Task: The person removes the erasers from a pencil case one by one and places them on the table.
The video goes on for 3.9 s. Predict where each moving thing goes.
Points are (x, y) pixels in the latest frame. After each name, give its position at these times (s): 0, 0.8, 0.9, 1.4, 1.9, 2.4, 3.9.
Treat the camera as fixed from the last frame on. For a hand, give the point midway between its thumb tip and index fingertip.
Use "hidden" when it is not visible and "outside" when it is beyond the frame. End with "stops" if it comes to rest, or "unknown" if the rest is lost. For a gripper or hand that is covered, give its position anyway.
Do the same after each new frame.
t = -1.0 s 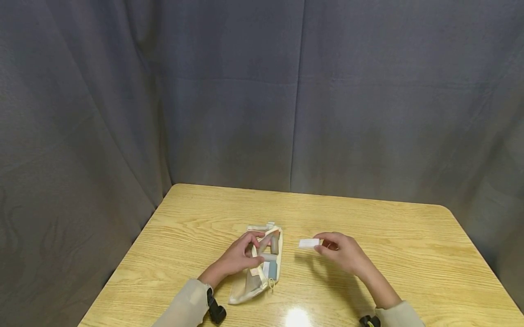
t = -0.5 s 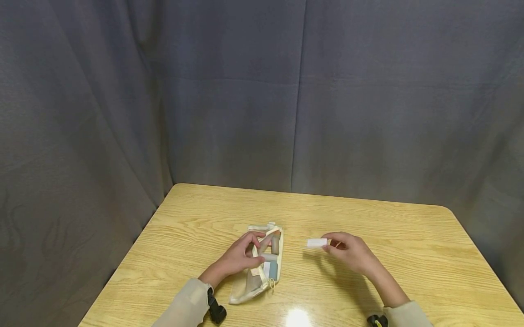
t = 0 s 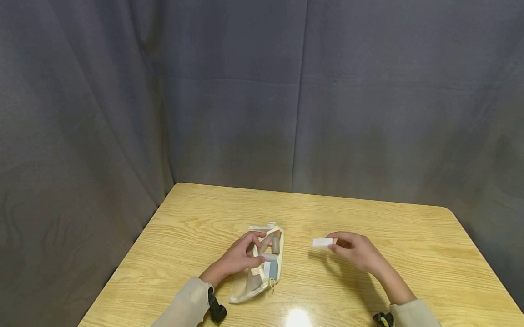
white eraser: (323, 242) (331, 243) (332, 244) (334, 246) (336, 247) stops
right hand: (325, 239) (332, 239) (333, 239) (336, 240) (337, 242) (337, 243) (337, 246)

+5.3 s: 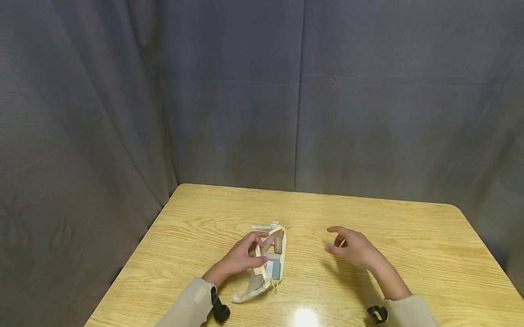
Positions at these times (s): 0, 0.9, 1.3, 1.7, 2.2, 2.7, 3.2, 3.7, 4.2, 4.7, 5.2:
right hand: (323, 234) (305, 237) (299, 237) (292, 238) (284, 238) (283, 238) stops

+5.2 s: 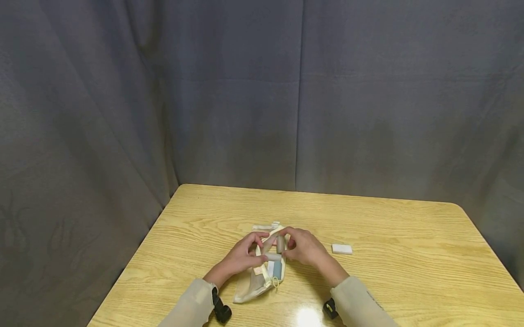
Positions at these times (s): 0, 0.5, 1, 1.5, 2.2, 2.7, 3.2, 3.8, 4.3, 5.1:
gray-brown eraser: (281, 244) (282, 244) (284, 242) (288, 244) (309, 248) (324, 252) (342, 258) (352, 261) (355, 262) (355, 264)
right hand: (280, 240) (283, 238) (285, 238) (289, 240) (308, 246) (323, 249) (340, 253) (349, 256) (352, 257) (352, 259)

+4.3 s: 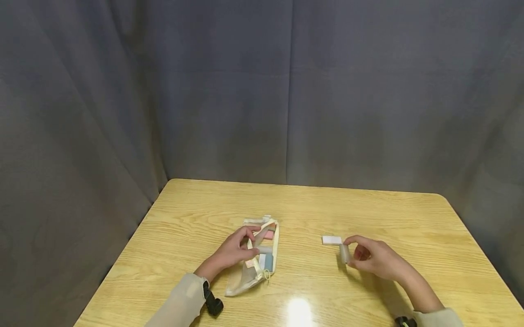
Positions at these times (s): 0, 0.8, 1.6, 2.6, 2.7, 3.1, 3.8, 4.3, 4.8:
right hand: (341, 249) (341, 250) (340, 250) (339, 252) (339, 252) (339, 252) (341, 249) (339, 240) (330, 235)

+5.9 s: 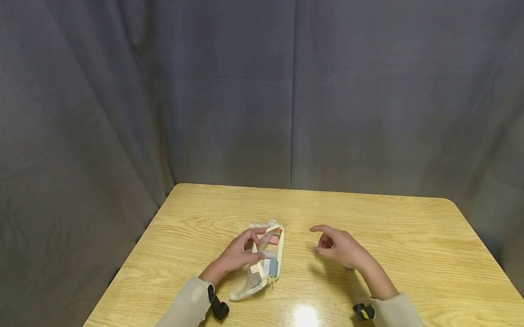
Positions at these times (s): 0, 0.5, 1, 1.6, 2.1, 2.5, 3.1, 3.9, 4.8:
blue eraser: (273, 268) (273, 268) (273, 268) (273, 268) (273, 268) (273, 268) (274, 267) (274, 267) (286, 257)
right hand: (309, 235) (299, 239) (291, 244) (284, 250) (278, 257) (275, 260) (274, 263) (275, 263) (287, 253)

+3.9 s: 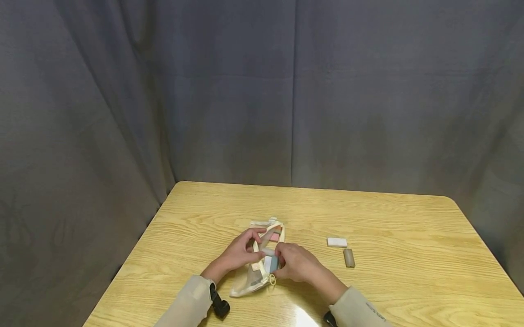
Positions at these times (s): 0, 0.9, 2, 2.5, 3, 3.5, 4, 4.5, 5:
blue eraser: (274, 264) (286, 254) (309, 257) (321, 258) (338, 253) (354, 255) (361, 255) (362, 256) (362, 260)
right hand: (275, 260) (287, 250) (309, 253) (320, 255) (336, 249) (352, 251) (359, 252) (358, 252) (357, 247)

